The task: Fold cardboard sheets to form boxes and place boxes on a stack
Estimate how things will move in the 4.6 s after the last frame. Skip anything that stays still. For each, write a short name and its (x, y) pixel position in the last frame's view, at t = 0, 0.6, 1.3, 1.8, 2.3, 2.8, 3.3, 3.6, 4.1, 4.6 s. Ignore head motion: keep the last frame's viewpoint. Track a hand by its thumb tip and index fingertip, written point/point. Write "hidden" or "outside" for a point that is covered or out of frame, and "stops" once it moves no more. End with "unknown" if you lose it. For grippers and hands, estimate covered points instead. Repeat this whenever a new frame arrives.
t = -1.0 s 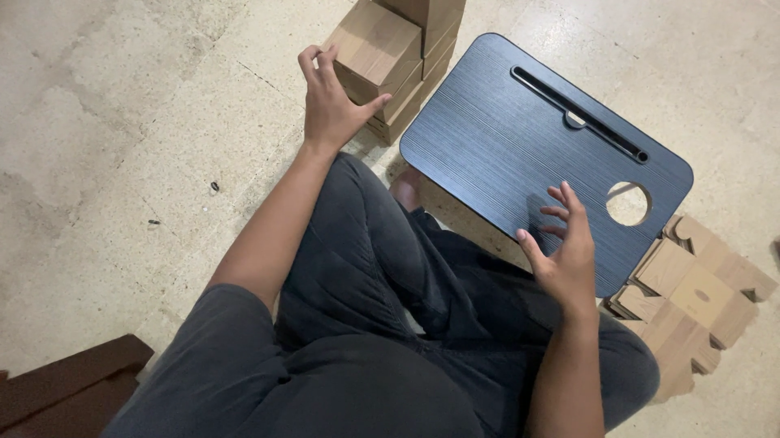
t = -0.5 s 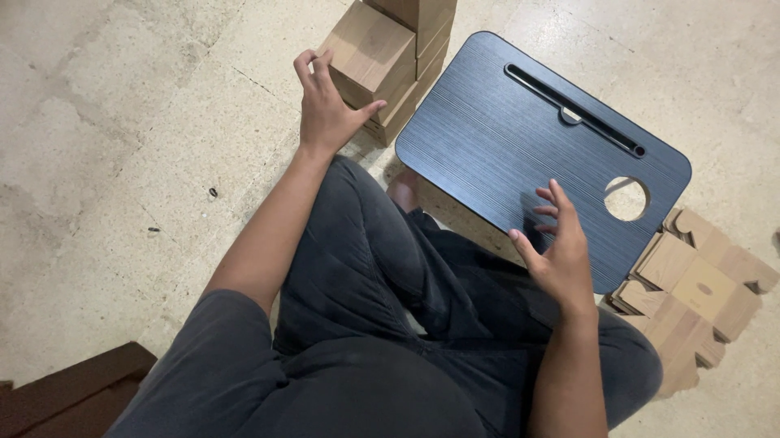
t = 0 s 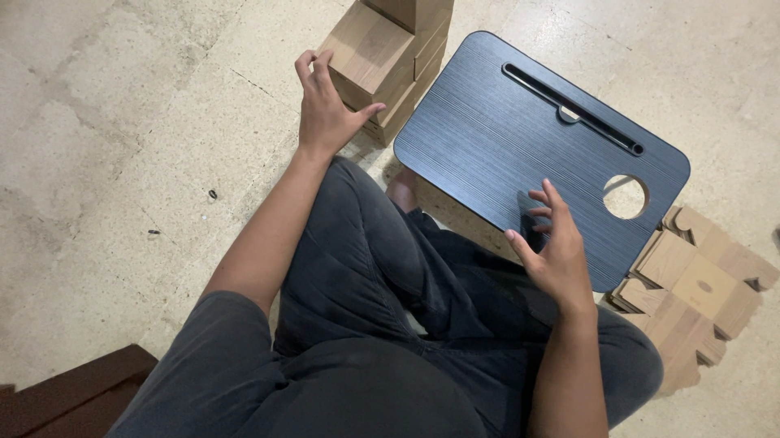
flat die-cut cardboard sheet: (695, 298) (695, 298) (695, 298) (731, 294) (729, 297) (752, 302) outside outside (582, 160) (573, 151)
left hand: (386, 102)/(331, 54) (388, 104)/(325, 46) (563, 214)/(578, 197) (566, 227)/(578, 212) (563, 228)/(573, 213) (558, 228)/(568, 214) (571, 224)/(579, 209) (580, 157)/(571, 135) (497, 103)/(501, 66) (517, 105)/(518, 76)
right hand: (508, 233)/(547, 179) (518, 229)/(555, 177) (709, 231)/(739, 226) (667, 262)/(717, 262) (686, 265)/(698, 267) (742, 284)/(741, 286) outside outside (571, 229)/(567, 220) (713, 417)/(703, 334)

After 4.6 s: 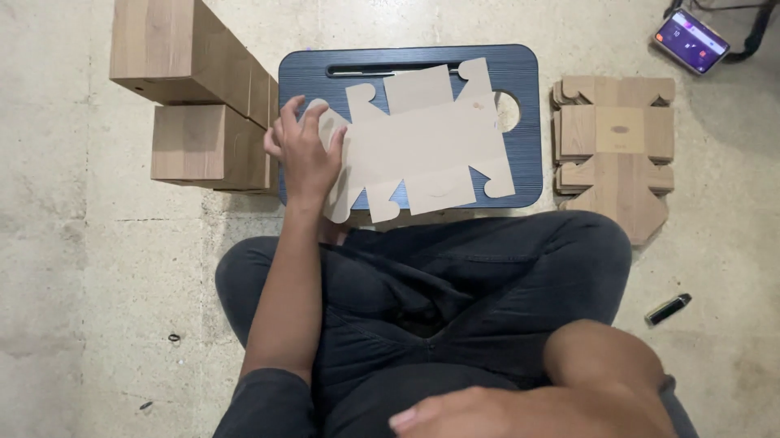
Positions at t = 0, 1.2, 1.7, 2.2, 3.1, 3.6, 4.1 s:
flat die-cut cardboard sheet: (408, 144) (400, 147) (387, 151) (383, 150) (386, 149) (387, 150) (394, 151)
left hand: (342, 131)/(323, 109) (446, 184)/(433, 142) (436, 173)/(417, 129) (429, 170)/(431, 134) (439, 178)/(432, 135) (437, 178)/(433, 138) (414, 166)/(397, 121)
right hand: (577, 395)/(542, 305) (481, 149)/(505, 112) (440, 166)/(446, 123) (428, 184)/(436, 138) (420, 207)/(442, 162) (417, 182)/(443, 139) (443, 180)/(478, 126)

